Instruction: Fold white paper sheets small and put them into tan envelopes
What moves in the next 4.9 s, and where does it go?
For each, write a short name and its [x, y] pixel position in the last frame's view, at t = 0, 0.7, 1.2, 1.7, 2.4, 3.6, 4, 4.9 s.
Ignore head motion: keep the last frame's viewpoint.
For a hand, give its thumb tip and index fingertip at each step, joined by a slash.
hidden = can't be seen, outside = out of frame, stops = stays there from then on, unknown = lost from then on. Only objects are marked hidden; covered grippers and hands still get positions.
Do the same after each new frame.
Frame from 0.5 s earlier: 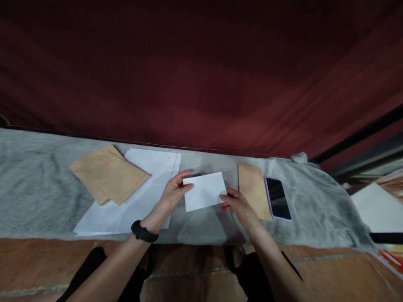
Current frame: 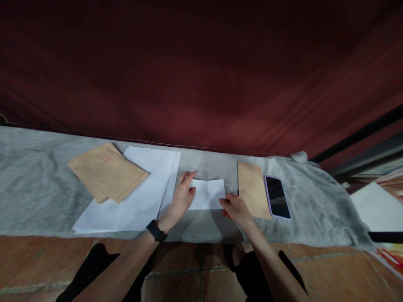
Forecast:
left hand: [191, 188]/[196, 173] [206, 201]/[207, 187] [204, 217]/[210, 199] [197, 208]/[195, 190] [192, 207]/[201, 198] [202, 196]/[199, 181] [202, 197]/[197, 180] [198, 198]/[196, 181]
right hand: [220, 201]/[221, 209] [224, 197]/[225, 196] [204, 209]/[207, 191] [209, 206]/[218, 189] [211, 198]/[217, 183] [211, 196]/[218, 183] [214, 195]/[224, 182] [209, 200]/[216, 185]

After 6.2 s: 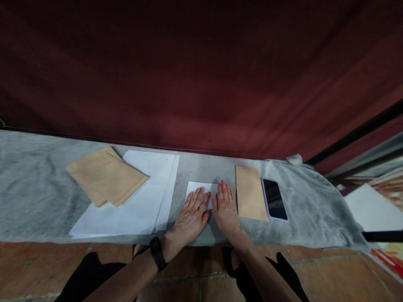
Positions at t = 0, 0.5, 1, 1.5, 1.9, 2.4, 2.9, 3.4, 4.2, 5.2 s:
folded white paper sheet: [205, 195] [206, 195] [205, 196] [206, 195] [207, 197] [205, 191] [198, 186] [205, 195] stops
left hand: [206, 212]/[209, 195] [202, 206]/[200, 189] [203, 202]/[196, 185] [214, 215]/[209, 193] [215, 217]/[210, 193] [210, 203]/[213, 188] [194, 182]/[192, 178] [191, 196]/[192, 184] [189, 198]/[192, 191] [206, 211]/[209, 196]
right hand: [213, 200]/[217, 185] [208, 203]/[212, 188] [212, 200]/[218, 186] [220, 191]/[221, 185] [221, 189]/[219, 188] [226, 178]/[220, 183] [215, 188]/[214, 187] [220, 188]/[217, 181] [204, 204]/[207, 190] [219, 195]/[217, 184]

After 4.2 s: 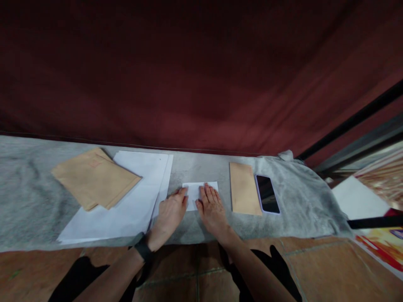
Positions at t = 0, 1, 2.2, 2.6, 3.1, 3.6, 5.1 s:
left hand: [184, 197]/[187, 190] [201, 209]/[204, 194] [204, 203]/[197, 186] [204, 203]/[198, 186] [202, 202]/[197, 185] [202, 202]/[194, 183] [196, 199]/[187, 183]
right hand: [199, 202]/[201, 188] [214, 192]/[211, 182] [207, 200]/[212, 186] [207, 201]/[213, 186] [207, 200]/[215, 186] [210, 200]/[217, 185] [206, 202]/[216, 187]

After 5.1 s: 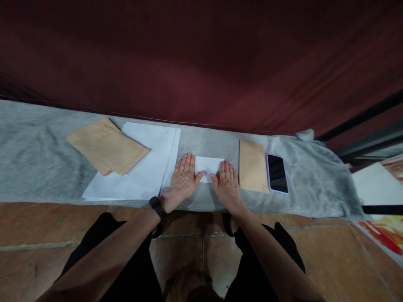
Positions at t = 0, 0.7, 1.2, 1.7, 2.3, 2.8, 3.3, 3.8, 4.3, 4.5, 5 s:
left hand: [202, 173]/[193, 158] [223, 186]/[228, 179] [225, 176]/[229, 165] [218, 164]/[218, 152] [211, 188]/[208, 168] [205, 183]/[197, 163] [215, 206]/[212, 183] [213, 199]/[212, 182] [202, 183]/[196, 167] [195, 171]/[194, 162] [195, 164]/[193, 156]
right hand: [212, 176]/[223, 163] [193, 202]/[195, 186] [193, 202]/[195, 186] [194, 198]/[194, 184] [213, 178]/[217, 164] [216, 175]/[221, 163] [197, 177]/[191, 172] [201, 169]/[199, 160] [210, 171]/[214, 158] [212, 171]/[218, 158] [197, 182]/[201, 164]

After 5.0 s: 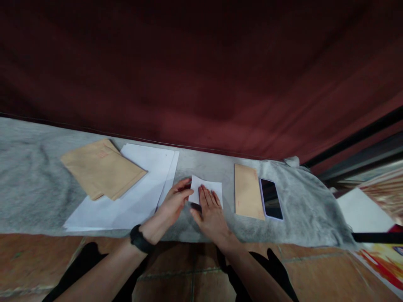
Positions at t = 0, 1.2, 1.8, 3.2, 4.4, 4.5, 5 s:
left hand: [193, 189]/[192, 181] [190, 189]/[198, 174] [199, 195]/[202, 184] [203, 220]/[194, 196] [201, 196]/[193, 179] [201, 196]/[192, 178] [200, 195]/[190, 178]
right hand: [194, 208]/[199, 188] [223, 197]/[222, 189] [223, 200]/[222, 192] [207, 211]/[215, 192] [210, 194]/[218, 182] [211, 194]/[219, 181] [212, 194]/[222, 181]

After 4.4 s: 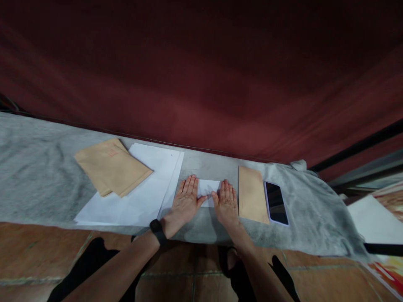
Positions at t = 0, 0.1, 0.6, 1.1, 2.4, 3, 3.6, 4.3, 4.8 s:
left hand: [205, 197]/[197, 180] [204, 196]/[196, 179] [203, 195]/[194, 178] [204, 211]/[208, 194] [210, 228]/[211, 205] [208, 226]/[207, 203] [199, 207]/[204, 192] [199, 181]/[198, 184] [195, 194]/[194, 176]
right hand: [213, 195]/[221, 183] [214, 195]/[223, 182] [215, 195]/[225, 182] [205, 206]/[209, 189] [210, 211]/[214, 192] [213, 207]/[218, 190] [210, 206]/[219, 189] [227, 191]/[225, 192] [225, 189]/[224, 189]

